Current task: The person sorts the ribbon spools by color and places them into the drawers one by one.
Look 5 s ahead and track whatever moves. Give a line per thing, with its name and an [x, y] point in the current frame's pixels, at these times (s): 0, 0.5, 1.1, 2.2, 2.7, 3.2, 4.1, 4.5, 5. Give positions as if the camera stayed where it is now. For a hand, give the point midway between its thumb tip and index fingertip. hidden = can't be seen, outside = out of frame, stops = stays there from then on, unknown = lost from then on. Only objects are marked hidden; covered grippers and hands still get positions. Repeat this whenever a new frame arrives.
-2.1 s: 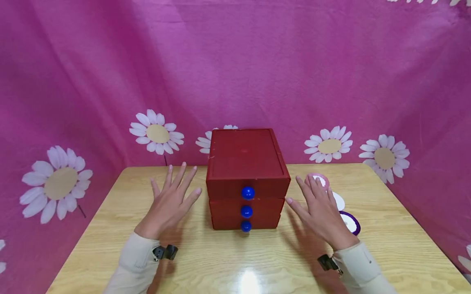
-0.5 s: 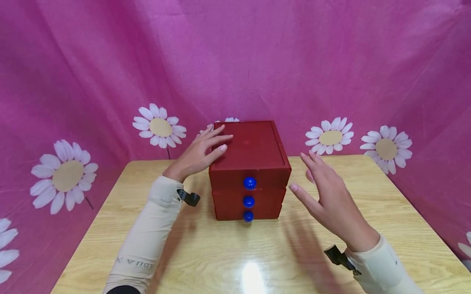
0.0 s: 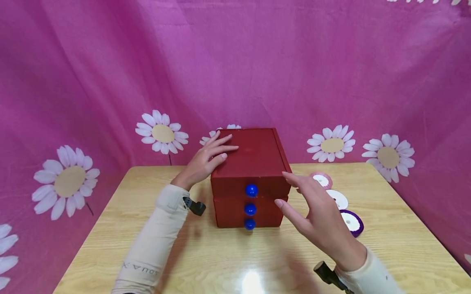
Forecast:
red top drawer with blue knob: [252, 186] [252, 186] [252, 186] [252, 187] [253, 191] [253, 195] [254, 199] stops
right hand: [282, 188] [264, 193] [252, 194] [251, 193] [252, 198] [252, 203] [253, 209] [254, 212] [255, 215]

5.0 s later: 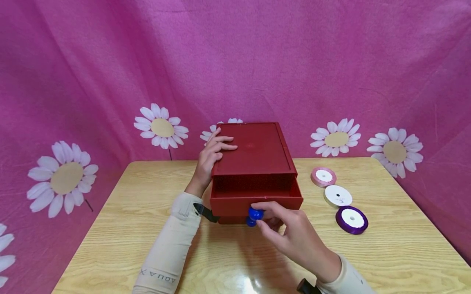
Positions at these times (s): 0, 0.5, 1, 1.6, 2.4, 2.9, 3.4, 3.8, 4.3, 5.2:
red top drawer with blue knob: [256, 202] [257, 203] [257, 205] [257, 208] [258, 212] stops
right hand: [257, 214] [257, 216] [258, 219] [259, 225] [260, 232] [260, 235] [260, 238] [260, 239] [266, 238] [296, 238]

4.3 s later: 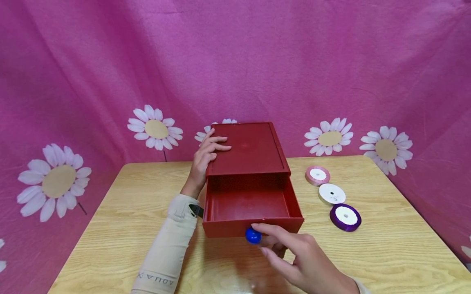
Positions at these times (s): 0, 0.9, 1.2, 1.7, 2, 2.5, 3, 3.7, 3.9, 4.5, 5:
right hand: [261, 237] [290, 236] [299, 234] [307, 228] [313, 224] [322, 216] [329, 211] [333, 210] [335, 210] [338, 209] [338, 212]

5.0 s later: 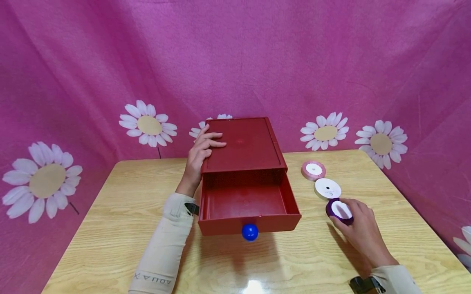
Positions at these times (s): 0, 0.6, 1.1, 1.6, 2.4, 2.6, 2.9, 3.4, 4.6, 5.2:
purple ribbon spool: [341, 212] [340, 211] [340, 211] [341, 211] [340, 209] [337, 208] [334, 206] [330, 205] [322, 196] [318, 189]
right hand: [334, 207] [335, 207] [334, 206] [335, 207] [334, 205] [332, 205] [329, 207] [326, 207] [320, 202] [317, 197]

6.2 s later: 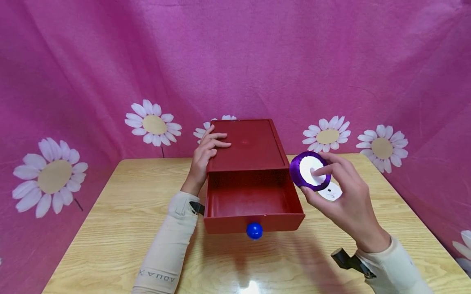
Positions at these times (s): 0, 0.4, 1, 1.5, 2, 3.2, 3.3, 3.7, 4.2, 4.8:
purple ribbon spool: [311, 171] [295, 171] [271, 178] [262, 185] [260, 188] [255, 195] [253, 196] [252, 198] stops
right hand: [310, 183] [297, 184] [274, 191] [267, 197] [266, 199] [262, 206] [260, 206] [258, 208] stops

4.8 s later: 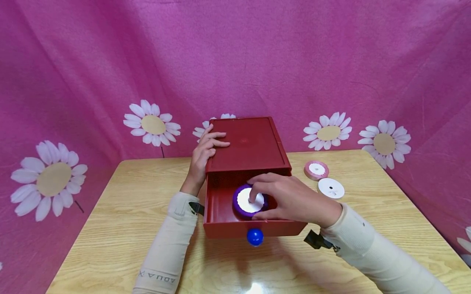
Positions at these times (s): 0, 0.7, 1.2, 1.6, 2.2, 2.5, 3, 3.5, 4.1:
right hand: [257, 209] [253, 204] [254, 198] [257, 197] [261, 208] [264, 222] [264, 240] [263, 243] [260, 248]

